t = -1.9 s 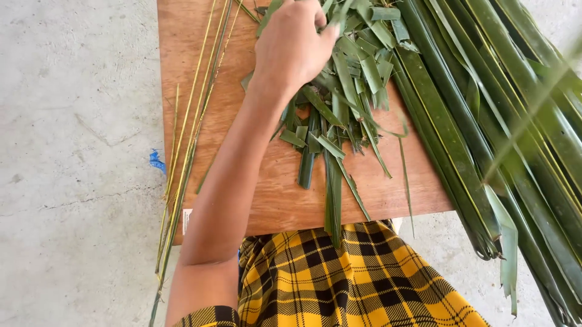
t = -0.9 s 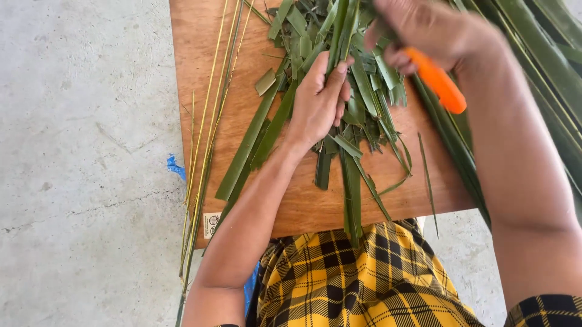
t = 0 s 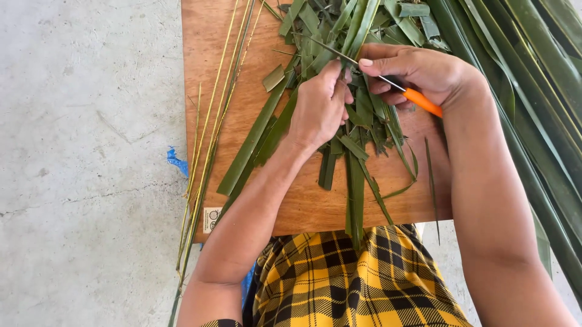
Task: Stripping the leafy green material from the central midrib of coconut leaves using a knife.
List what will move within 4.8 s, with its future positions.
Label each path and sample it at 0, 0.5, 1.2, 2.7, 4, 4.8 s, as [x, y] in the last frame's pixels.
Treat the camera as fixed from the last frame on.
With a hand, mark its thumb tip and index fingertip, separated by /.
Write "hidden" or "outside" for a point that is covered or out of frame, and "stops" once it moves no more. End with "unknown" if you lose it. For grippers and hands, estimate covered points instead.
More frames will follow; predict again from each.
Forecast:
knife with orange handle: [396, 86] [387, 96] [390, 96] [419, 61] [399, 76] [405, 76]
long green coconut leaf: [351, 50] [350, 52] [341, 55] [335, 58] [352, 37] [343, 35]
left hand: [344, 76]/[349, 76] [338, 91]/[343, 65] [345, 76]/[345, 77] [365, 46]/[355, 46] [344, 56]/[352, 44] [357, 44]/[344, 43]
right hand: [362, 65]/[353, 69] [356, 67]/[345, 69] [362, 64]/[348, 76] [409, 7]/[381, 27] [376, 29]/[365, 39] [389, 26]/[382, 48]

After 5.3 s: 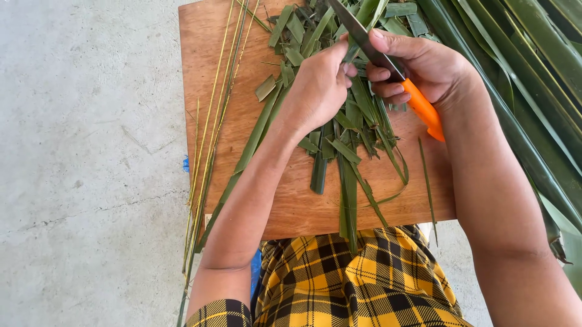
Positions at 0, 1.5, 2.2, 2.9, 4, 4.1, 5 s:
knife with orange handle: [400, 75] [419, 64] [402, 74] [421, 59] [397, 76] [392, 76] [413, 69]
long green coconut leaf: [353, 44] [360, 34] [371, 37] [362, 37] [373, 32] [373, 32] [363, 36]
left hand: [344, 65]/[355, 45] [368, 50]/[356, 43] [357, 65]/[360, 61] [376, 55]/[350, 51] [364, 64]/[366, 58] [363, 64]/[363, 59] [362, 43]/[364, 49]
right hand: [377, 34]/[361, 60] [411, 12]/[384, 43] [376, 32]/[358, 43] [415, 0]/[398, 28] [367, 34]/[353, 38] [365, 34]/[356, 41] [396, 17]/[369, 39]

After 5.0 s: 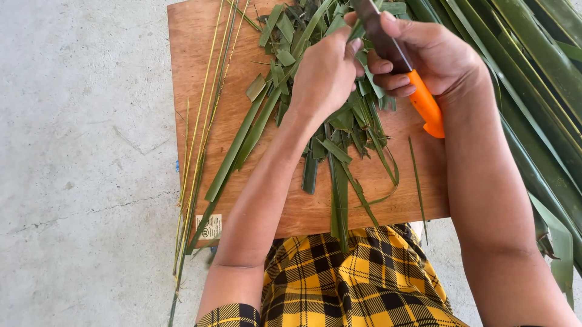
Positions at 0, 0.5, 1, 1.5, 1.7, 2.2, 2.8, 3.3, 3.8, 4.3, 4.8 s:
knife with orange handle: [406, 66] [396, 67] [413, 55] [398, 65] [398, 69] [391, 68] [401, 59] [395, 68] [393, 67] [402, 59] [401, 67]
long green coconut leaf: [356, 33] [351, 37] [342, 35] [340, 29] [350, 38] [357, 36] [345, 40] [350, 36] [356, 32] [351, 38] [348, 31]
left hand: [356, 40]/[358, 46] [349, 48]/[352, 23] [341, 61]/[340, 57] [350, 36]/[347, 40] [349, 45]/[351, 46] [358, 60]/[357, 57] [356, 57]/[333, 33] [349, 46]/[352, 45] [354, 61]/[353, 49] [351, 52]/[343, 53] [351, 41]/[351, 25]
right hand: [390, 14]/[362, 36] [371, 19]/[365, 37] [398, 3]/[380, 27] [388, 7]/[371, 37] [381, 15]/[342, 34] [369, 21]/[341, 36] [388, 7]/[357, 30] [373, 23]/[359, 46] [367, 17]/[336, 33] [390, 2]/[346, 17] [387, 12]/[364, 50]

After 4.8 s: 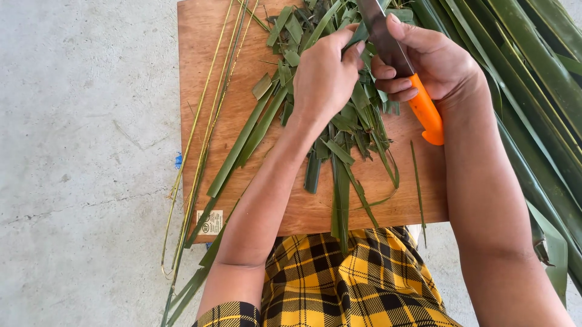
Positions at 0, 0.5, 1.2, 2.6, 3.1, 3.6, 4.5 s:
knife with orange handle: [408, 72] [398, 74] [407, 64] [411, 68] [427, 59] [413, 70] [414, 70]
long green coconut leaf: [358, 35] [364, 39] [370, 35] [367, 30] [383, 31] [376, 35] [375, 32]
left hand: [361, 44]/[361, 29] [356, 61]/[358, 58] [370, 45]/[367, 59] [358, 29]/[368, 42] [368, 43]/[362, 58] [369, 33]/[373, 53] [365, 27]/[373, 48]
right hand: [398, 17]/[373, 54] [377, 29]/[353, 45] [409, 8]/[377, 34] [406, 21]/[377, 32] [427, 2]/[384, 18] [402, 23]/[361, 18] [405, 20]/[363, 16]

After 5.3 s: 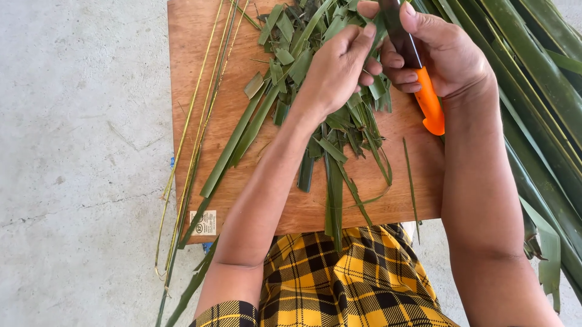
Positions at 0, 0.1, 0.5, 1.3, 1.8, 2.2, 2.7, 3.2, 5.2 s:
knife with orange handle: [416, 64] [416, 65] [404, 73] [403, 74] [389, 75] [354, 33] [373, 19] [396, 9] [495, 48]
long green coconut leaf: [378, 29] [377, 32] [366, 32] [367, 35] [358, 33] [352, 22] [352, 19] [365, 24] [304, 68]
left hand: [370, 29]/[376, 47] [371, 27]/[377, 46] [355, 26]/[364, 45] [357, 33]/[365, 48] [352, 33]/[371, 30] [340, 31]/[347, 26] [343, 33]/[354, 23] [359, 41]/[371, 35] [303, 79]/[308, 75]
right hand: [413, 6]/[369, 13] [409, 9]/[364, 14] [389, 25]/[382, 53] [388, 30]/[360, 25] [366, 41]/[347, 15] [347, 46]/outside [356, 29]/outside [378, 16]/[393, 17] outside/[506, 8]

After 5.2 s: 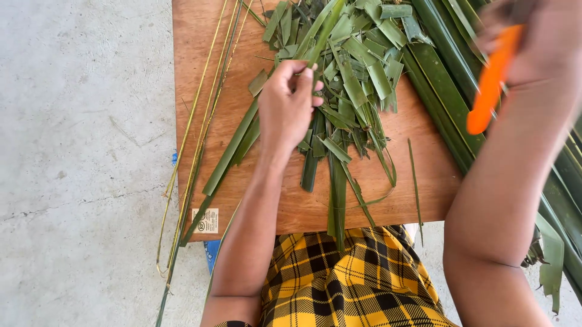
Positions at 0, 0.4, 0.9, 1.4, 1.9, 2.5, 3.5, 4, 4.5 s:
knife with orange handle: [505, 45] [344, 50] [333, 75] [336, 47] [352, 56] [388, 24] [426, 74] [406, 67] [400, 78]
long green coconut leaf: [309, 62] [322, 63] [325, 84] [337, 79] [340, 82] [339, 82] [339, 86] [340, 90] [348, 82]
left hand: [308, 74]/[312, 69] [317, 60]/[323, 56] [326, 74]/[333, 59] [335, 72]/[338, 67] [341, 76]/[347, 61] [336, 77]/[346, 62] [340, 73]/[342, 66] [345, 74]/[347, 69] [348, 93]/[353, 100]
right hand: outside/[518, 3] [344, 60]/[370, 0] [332, 84]/[345, 49] [342, 71]/[357, 21] [350, 64]/[361, 4] [376, 28]/[377, 2] [404, 10]/outside [378, 31]/[382, 8] [376, 34]/[354, 30]

